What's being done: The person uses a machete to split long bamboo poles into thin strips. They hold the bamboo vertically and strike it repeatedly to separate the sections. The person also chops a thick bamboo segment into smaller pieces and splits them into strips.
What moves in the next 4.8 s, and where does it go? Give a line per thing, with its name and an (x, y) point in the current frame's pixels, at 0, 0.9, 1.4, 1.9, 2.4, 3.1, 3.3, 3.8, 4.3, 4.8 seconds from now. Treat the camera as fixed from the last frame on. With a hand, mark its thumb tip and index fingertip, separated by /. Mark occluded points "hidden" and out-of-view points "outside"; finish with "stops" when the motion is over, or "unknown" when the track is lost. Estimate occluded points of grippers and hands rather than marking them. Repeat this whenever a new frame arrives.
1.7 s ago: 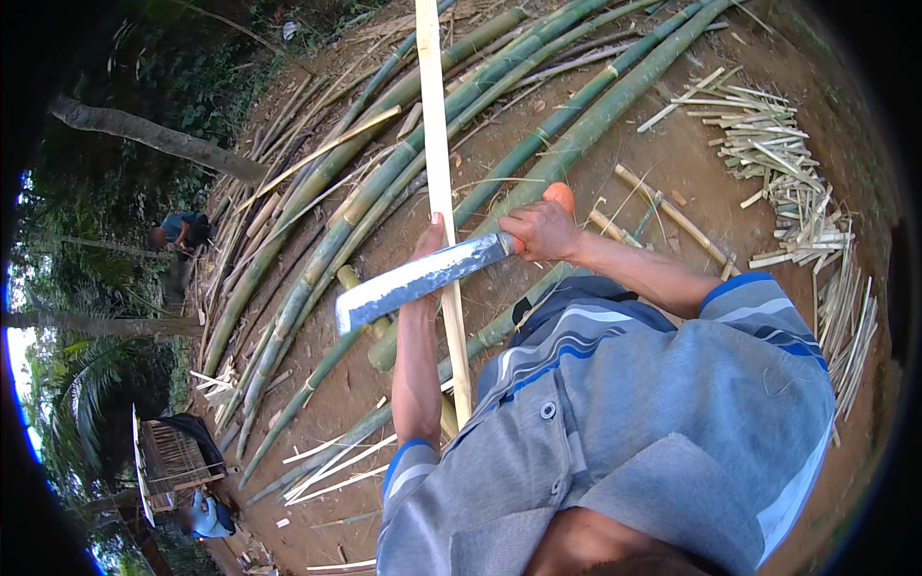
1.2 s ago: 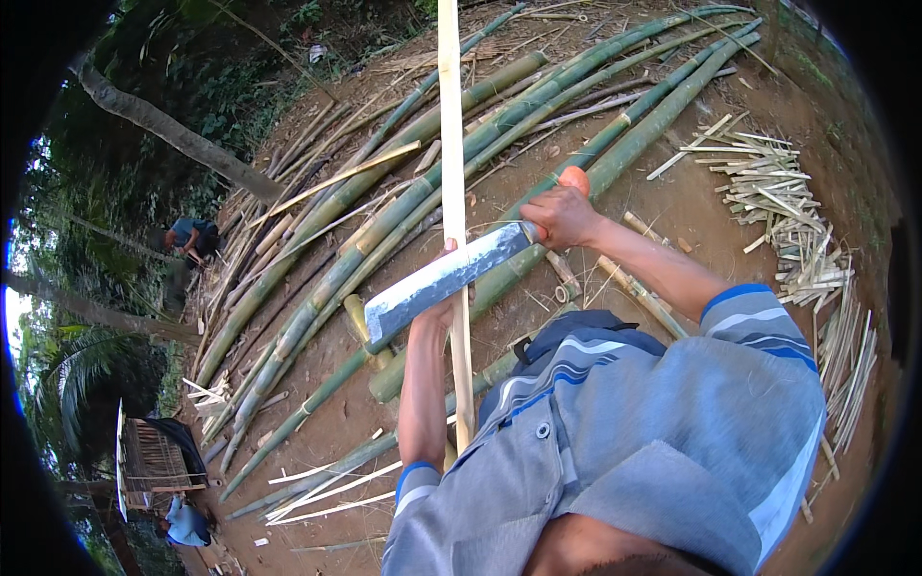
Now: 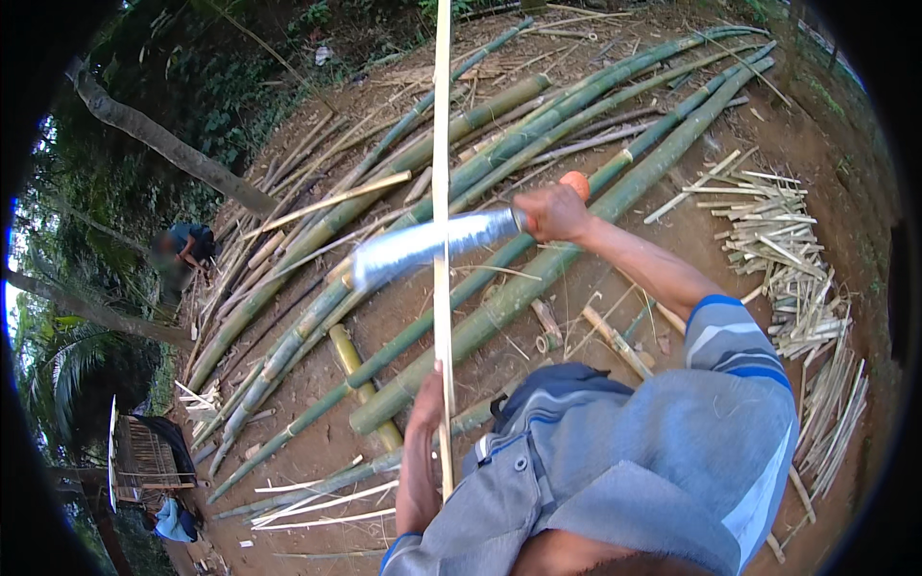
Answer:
machete with orange handle: (468, 232) (534, 108) (568, 129) (532, 97) (533, 92) (494, 91) (505, 60) (506, 24) (501, 47) (496, 44)
long split bamboo strip: (442, 266) (479, 230) (519, 282) (508, 288) (514, 295) (475, 227) (481, 195) (481, 169) (470, 177) (466, 179)
left hand: (438, 367)/(448, 386) (472, 431)/(477, 440) (471, 330)/(476, 334) (500, 292)/(510, 315) (505, 311)/(520, 332) (475, 333)/(495, 366) (481, 349)/(496, 383) (481, 374)/(496, 396) (475, 377)/(488, 394) (470, 378)/(481, 392)
right hand: (528, 215)/(528, 205) (579, 126)/(582, 120) (610, 162)/(616, 151) (592, 142)/(596, 126) (578, 127)/(582, 118) (548, 102)/(552, 95) (558, 72)/(560, 65) (556, 40)/(559, 35) (550, 59)/(549, 49) (543, 31)/(541, 27)

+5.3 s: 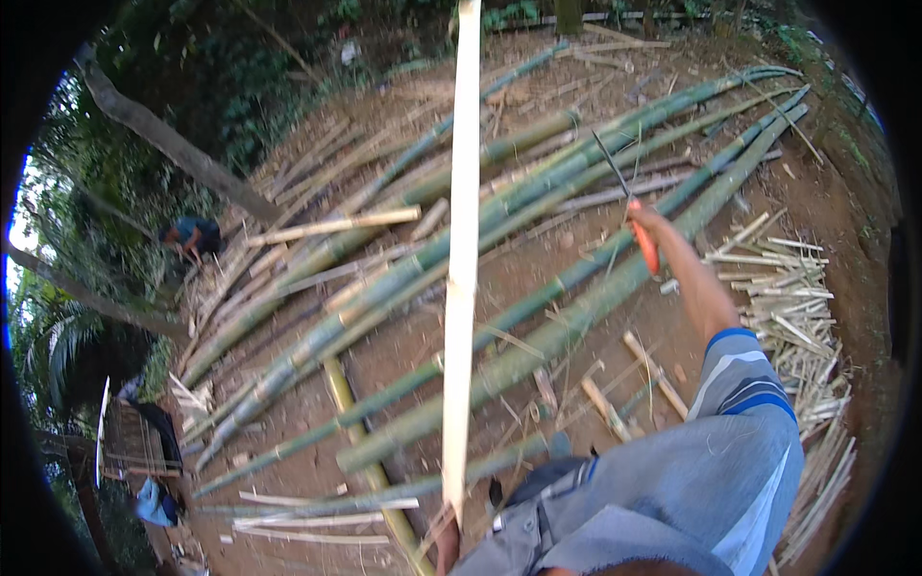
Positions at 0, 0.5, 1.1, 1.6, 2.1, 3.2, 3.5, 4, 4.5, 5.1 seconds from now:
machete with orange handle: (628, 199) (612, 398) (468, 434) (493, 333) (488, 300) (422, 286) (511, 314) (602, 137) (536, 323) (609, 114)
long split bamboo strip: (461, 288) (455, 377) (444, 433) (436, 458) (442, 448) (453, 448) (463, 385) (496, 335) (505, 297) (513, 300)
left hand: (444, 503)/(453, 508) (444, 486)/(443, 488) (432, 497)/(445, 497) (428, 506)/(440, 509) (439, 486)/(446, 489) (450, 491)/(458, 495) (460, 472)/(461, 478) (482, 462)/(490, 468) (485, 467)/(485, 471) (493, 481)/(497, 489)
right hand: (623, 212)/(624, 217) (581, 424)/(585, 426) (528, 431)/(516, 419) (559, 351)/(553, 333) (565, 327)/(571, 313) (585, 267)/(589, 258) (561, 300)/(558, 293) (630, 171)/(634, 172) (592, 307)/(585, 294) (628, 174)/(630, 172)

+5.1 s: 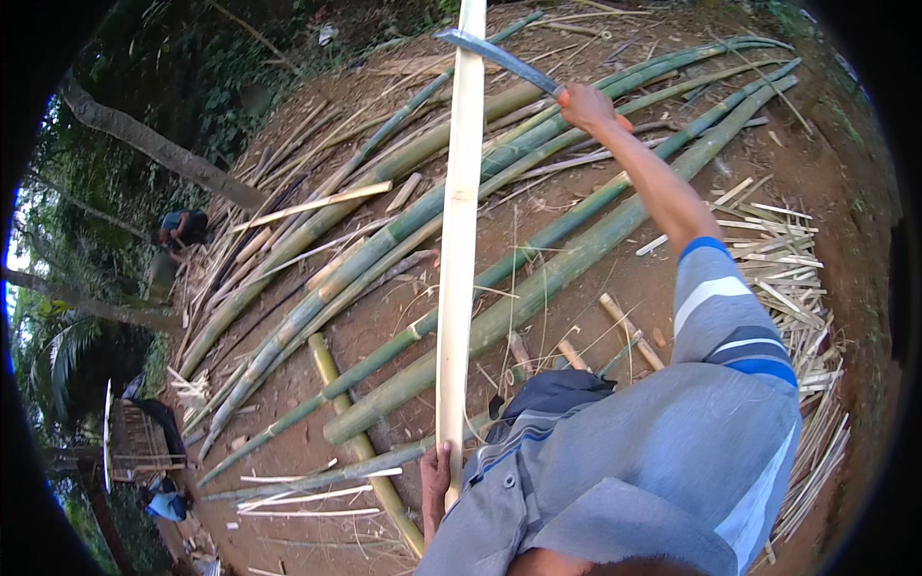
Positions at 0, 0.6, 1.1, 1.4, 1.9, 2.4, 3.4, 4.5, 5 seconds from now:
machete with orange handle: (536, 78) (503, 165) (501, 155) (482, 190) (464, 214) (463, 103) (492, 7) (502, 53) (507, 13)
long split bamboo strip: (457, 266) (484, 299) (485, 278) (439, 302) (421, 273) (420, 243) (454, 289) (459, 179) (459, 188)
left hand: (448, 445)/(455, 453) (467, 432)/(462, 428) (484, 298)/(492, 308) (440, 305)/(450, 316) (421, 300)/(434, 314) (420, 302)/(433, 314) (452, 316)/(464, 332) (456, 325)/(466, 341) (458, 328)/(465, 342)
right hand: (560, 134)/(564, 133) (498, 219)/(502, 214) (502, 208)/(509, 200) (539, 222)/(541, 207) (530, 212)/(521, 198) (521, 137)/(515, 125) (541, 21)/(538, 14) (560, 50)/(556, 47) (558, 28)/(556, 23)

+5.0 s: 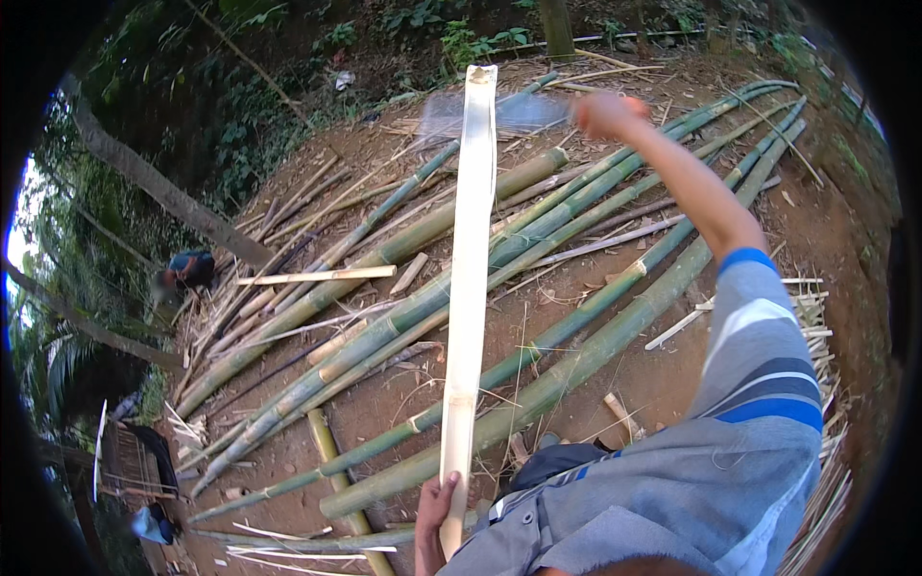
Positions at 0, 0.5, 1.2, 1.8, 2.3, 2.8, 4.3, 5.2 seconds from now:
machete with orange handle: (530, 111) (548, 93) (622, 162) (566, 348) (542, 328) (528, 335) (497, 368) (478, 509)
long split bamboo strip: (465, 324) (475, 325) (468, 357) (478, 408) (492, 417) (485, 385) (470, 460) (444, 528)
left hand: (456, 476)/(463, 485) (459, 466)/(466, 475) (458, 471)/(463, 478) (473, 449)/(485, 459) (488, 436)/(490, 441) (478, 440)/(481, 446) (462, 471)/(468, 462) (440, 567)/(445, 566)
right hand: (589, 134)/(587, 127) (592, 120)/(588, 114) (627, 199)/(631, 198) (613, 392)/(620, 378) (587, 357)/(588, 339) (576, 349)/(574, 336) (473, 385)/(474, 374) (518, 535)/(517, 522)

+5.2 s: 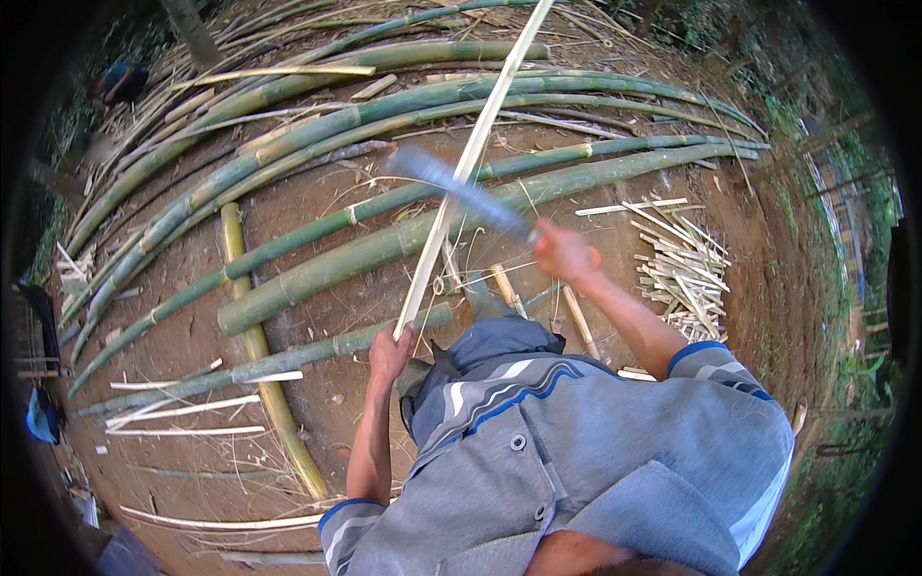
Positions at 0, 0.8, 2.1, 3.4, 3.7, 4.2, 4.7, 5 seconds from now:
machete with orange handle: (497, 215) (549, 101) (550, 174) (566, 134) (538, 148) (623, 87) (489, 249) (504, 242)
long split bamboo strip: (425, 266) (431, 221) (399, 291) (403, 323) (410, 258) (447, 244) (430, 345) (419, 395)
left hand: (411, 326)/(408, 333) (404, 327)/(397, 334) (401, 334)/(402, 345) (418, 362)/(412, 354) (410, 361)/(407, 348) (438, 371)/(433, 359) (444, 371)/(432, 354) (372, 461)/(378, 436)
right hand: (537, 251)/(540, 232) (585, 127)/(582, 113) (530, 183)/(535, 179) (599, 166)/(599, 149) (583, 176)/(580, 162) (603, 105)/(605, 110) (461, 271)/(459, 263) (469, 260)/(469, 246)

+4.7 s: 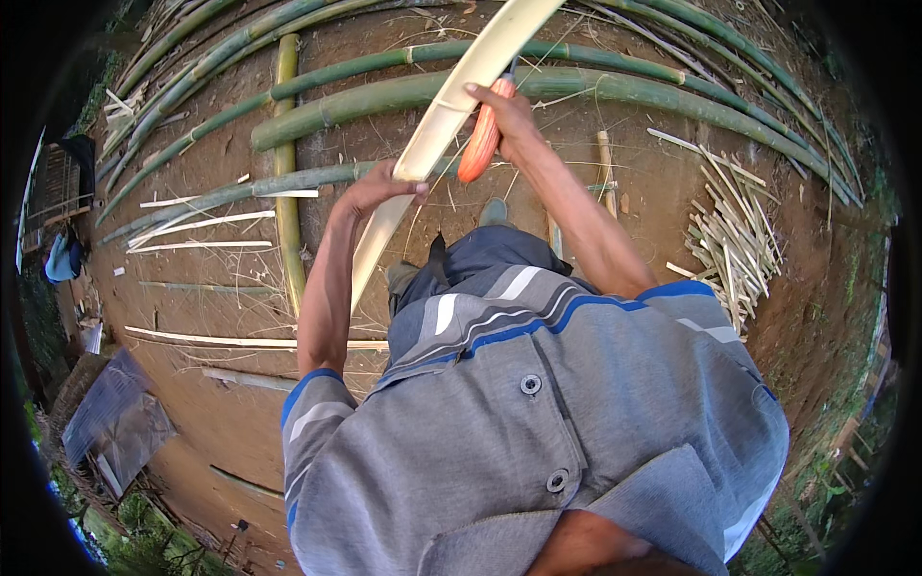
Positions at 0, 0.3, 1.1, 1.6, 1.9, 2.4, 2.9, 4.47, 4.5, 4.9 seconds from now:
machete with orange handle: (507, 79) (518, 69) (393, 278) (453, 211) (495, 171) (431, 237) (381, 225) (573, 83) (575, 95) (498, 105)
long split bamboo strip: (418, 158) (393, 208) (368, 220) (371, 241) (377, 238) (393, 172) (326, 245) (358, 239) (362, 237) (395, 176)
left hand: (424, 189)/(423, 173) (332, 268)/(353, 250) (340, 300)/(332, 284) (355, 305)/(340, 284) (355, 311)/(343, 291) (343, 307)/(327, 294) (327, 289)/(306, 279) (360, 270)/(339, 253) (361, 270)/(339, 253) (368, 278)/(346, 263)
right hand: (466, 88)/(474, 88) (473, 76)/(484, 69) (446, 308)/(437, 293) (480, 270)/(486, 252) (513, 239)/(525, 227) (481, 281)/(485, 264) (438, 250)/(437, 233) (541, 116)/(554, 103) (535, 118)/(549, 105) (464, 134)/(460, 111)

